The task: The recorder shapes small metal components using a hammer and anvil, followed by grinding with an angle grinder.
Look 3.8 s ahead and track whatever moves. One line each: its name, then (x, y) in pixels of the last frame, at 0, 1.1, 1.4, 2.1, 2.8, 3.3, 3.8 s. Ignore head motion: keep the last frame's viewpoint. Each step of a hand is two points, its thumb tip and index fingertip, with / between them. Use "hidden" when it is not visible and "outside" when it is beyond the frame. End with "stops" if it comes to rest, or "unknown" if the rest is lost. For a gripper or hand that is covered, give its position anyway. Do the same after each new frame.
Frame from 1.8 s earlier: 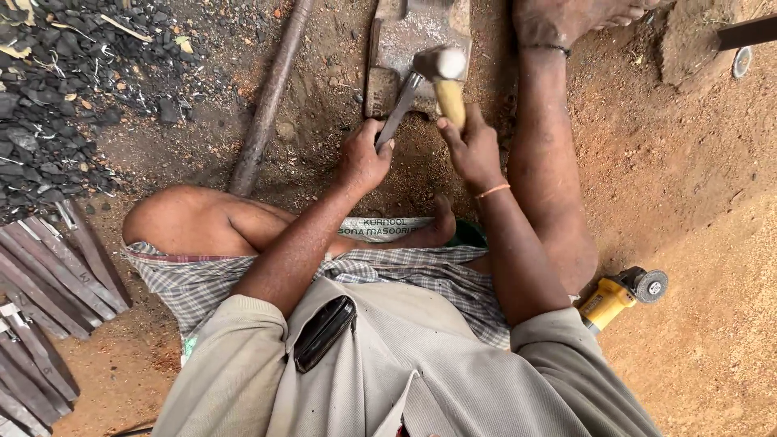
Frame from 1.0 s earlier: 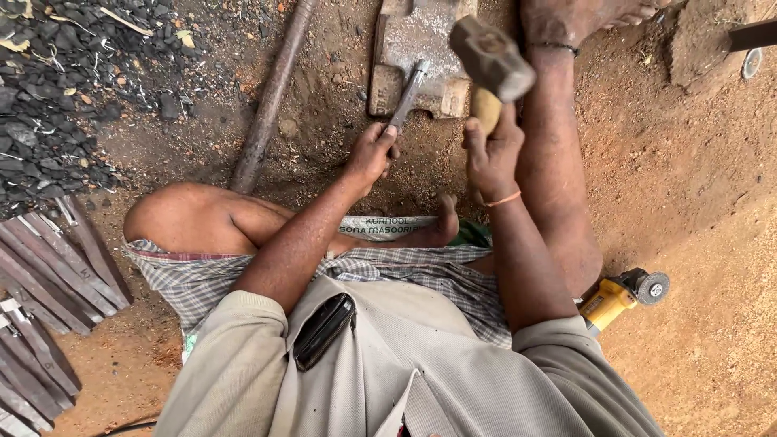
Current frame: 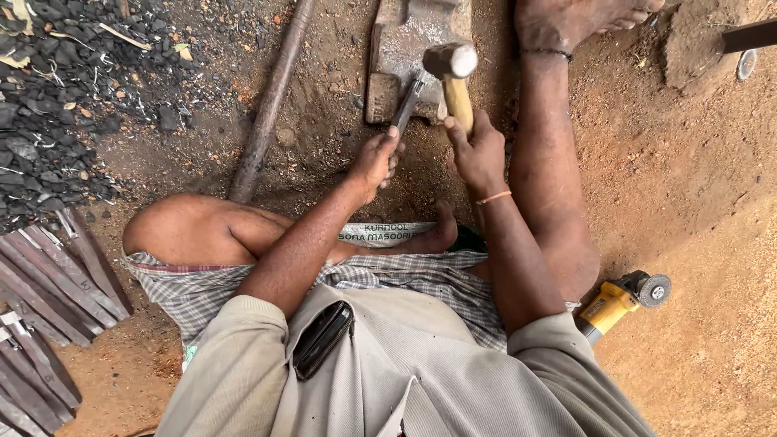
wooden-handled hammer: (455, 87) (464, 95) (492, 95) (469, 87) (730, 222) (615, 84) (578, 95)
dark tool handle with metal ferrule: (404, 112) (400, 105) (399, 107) (397, 111) (461, 49) (466, 60) (460, 65)
left hand: (395, 127)/(402, 151) (387, 123)/(400, 146) (387, 123)/(400, 147) (378, 117)/(397, 145) (473, 65)/(456, 57) (480, 71)/(472, 60) (479, 74)/(472, 59)
right hand: (449, 118)/(462, 126) (451, 118)/(460, 116) (465, 121)/(469, 122) (450, 118)/(458, 118) outside (566, 162)/(606, 86) (523, 158)/(559, 92)

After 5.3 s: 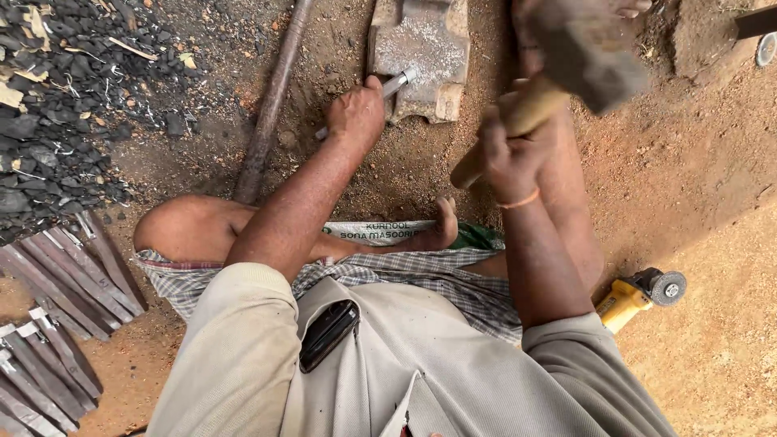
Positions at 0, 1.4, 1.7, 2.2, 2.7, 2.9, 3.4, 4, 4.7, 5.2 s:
wooden-handled hammer: (546, 95) (495, 68) (523, 136) (463, 194) (441, 206) (441, 206) (441, 206) (464, 200) (532, 69) (471, 68)
dark tool handle with metal ferrule: (369, 101) (442, 62) (420, 51) (346, 133) (393, 211) (387, 230) (384, 231) (384, 124) (412, 88) (412, 89)
left hand: (365, 99)/(361, 94) (446, 72)/(447, 52) (422, 77)/(417, 66) (359, 119)/(368, 120) (383, 231)/(406, 201) (376, 253)/(397, 229) (384, 250)/(405, 223) (378, 145)/(399, 130) (414, 111)/(409, 111) (416, 109)/(411, 107)
right hand: (485, 117)/(505, 103) (479, 144)/(507, 76) (471, 174)/(503, 122) (450, 183)/(464, 168) (381, 213)/(386, 179) (378, 215)/(391, 181) (382, 210)/(383, 182) (463, 204)/(494, 178) (494, 128)/(556, 65) (464, 118)/(503, 52)

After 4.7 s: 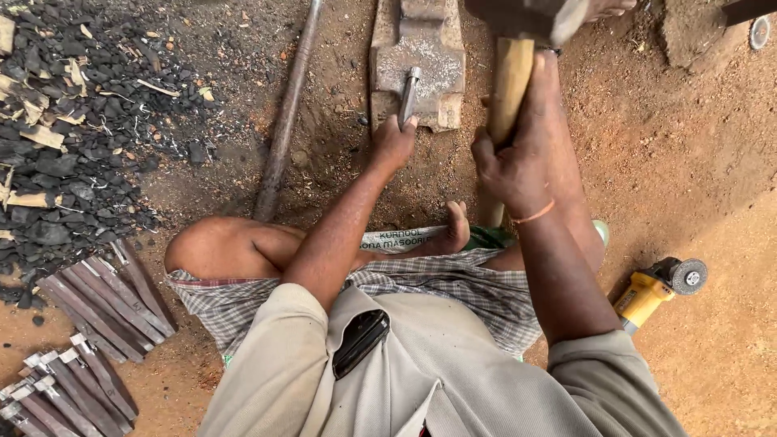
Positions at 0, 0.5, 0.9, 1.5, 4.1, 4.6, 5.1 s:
wooden-handled hammer: (512, 75) (457, 79) (452, 85) (469, 191) (483, 192) stops
dark tool handle with metal ferrule: (407, 103) (407, 104) (404, 109) (397, 179) outside stops
left hand: (411, 124)/(406, 125) (413, 122)/(408, 120) (410, 115)/(416, 123) (404, 177)/(411, 144) (56, 379)/(22, 391) (26, 337)/outside (30, 362)/outside
right hand: (486, 134)/(537, 69) (457, 127)/(487, 62) (454, 139)/(471, 68) (464, 199)/(464, 161) unknown

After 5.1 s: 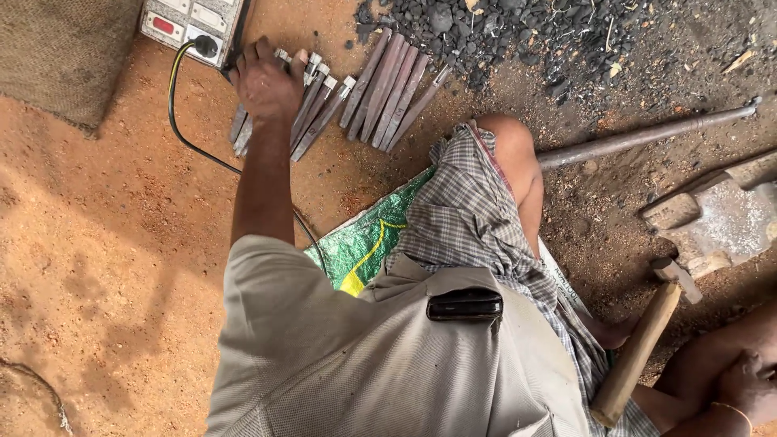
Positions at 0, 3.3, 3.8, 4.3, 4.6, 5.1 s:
wooden-handled hammer: (647, 331) outside outside outside outside outside
dark slotted tool handle: (419, 108) (401, 170) (467, 104) outside (745, 194) (730, 202)
left hand: (298, 57)/(257, 40) (413, 167)/(407, 154) (521, 94)/(527, 78) outside (717, 192)/(749, 184) (707, 195)/(743, 190)
right hand: (747, 362)/(761, 366) outside outside unknown

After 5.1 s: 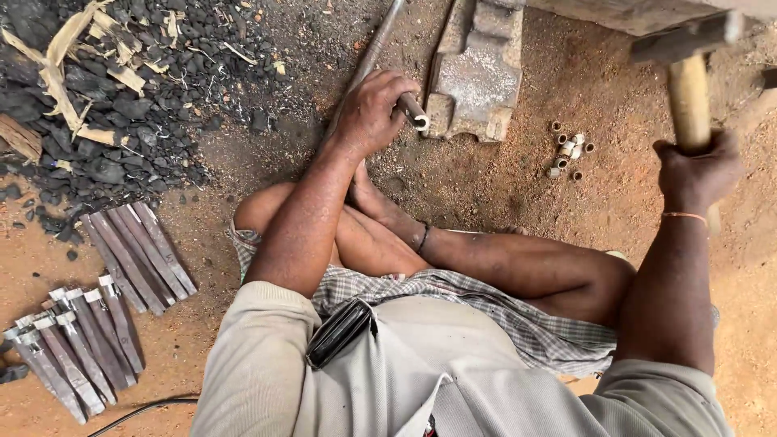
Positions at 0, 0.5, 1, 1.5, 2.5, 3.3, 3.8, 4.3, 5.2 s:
wooden-handled hammer: (690, 95) (632, 138) stops
dark slotted tool handle: (412, 110) (413, 95) (422, 105) (426, 111) (428, 126) (416, 117) stops
yellow angle grinder: (662, 331) (662, 331) (662, 331) (657, 331) (644, 282) (650, 346) (646, 326) (651, 317) (616, 213)
left hand: (407, 108)/(417, 88) (399, 112)/(390, 98) (398, 123)/(399, 107) (397, 115)/(398, 107) (421, 52)/(409, 40) (289, 3)/(279, 2) unknown
right hand: (654, 140)/(693, 131) (642, 169)/(669, 148) (664, 270)/(687, 259) (606, 349)/(614, 335) (410, 102)/(412, 86) (650, 323)/(666, 328) (608, 313)/(631, 324) (607, 314)/(628, 323) (529, 280)/(580, 241)

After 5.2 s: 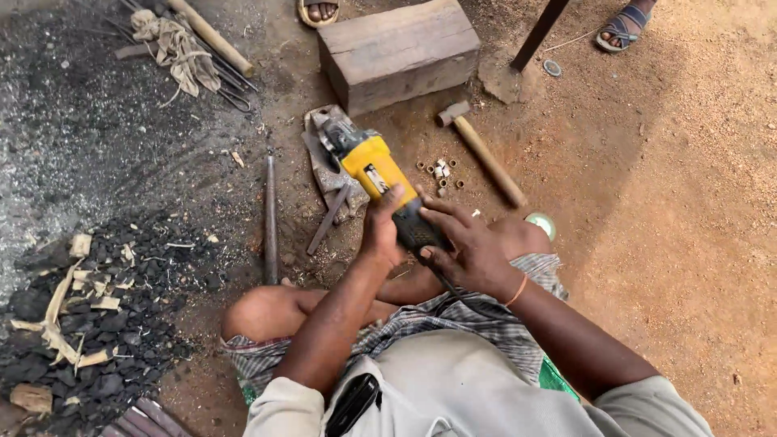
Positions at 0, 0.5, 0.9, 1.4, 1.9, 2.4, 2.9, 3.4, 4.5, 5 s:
dark slotted tool handle: (328, 220) (328, 220) (328, 220) (328, 220) (328, 220) (328, 220) (328, 220) (337, 207) stops
yellow angle grinder: (380, 178) (306, 203) (327, 196) (413, 219) (469, 196) (566, 196) (700, 101) (425, 140) (388, 171) (385, 179)
left hand: (396, 199)/(407, 188) (329, 210)/(358, 205) (351, 205)/(377, 201) (420, 242)/(425, 238) (451, 231)/(435, 225) (450, 298)/(432, 247) (336, 266)/(317, 233) (327, 235)/(319, 230) (336, 219)/(329, 215) (337, 222)/(331, 217)
right hand: (426, 257)/(426, 212) (375, 269)/(383, 237) (403, 263)/(405, 235) (408, 222)/(399, 221) (448, 191)/(438, 183) (533, 174)/(525, 157) (638, 119)/(694, 66) (430, 167)/(435, 135) (404, 202)/(407, 174) (400, 207)/(403, 178)

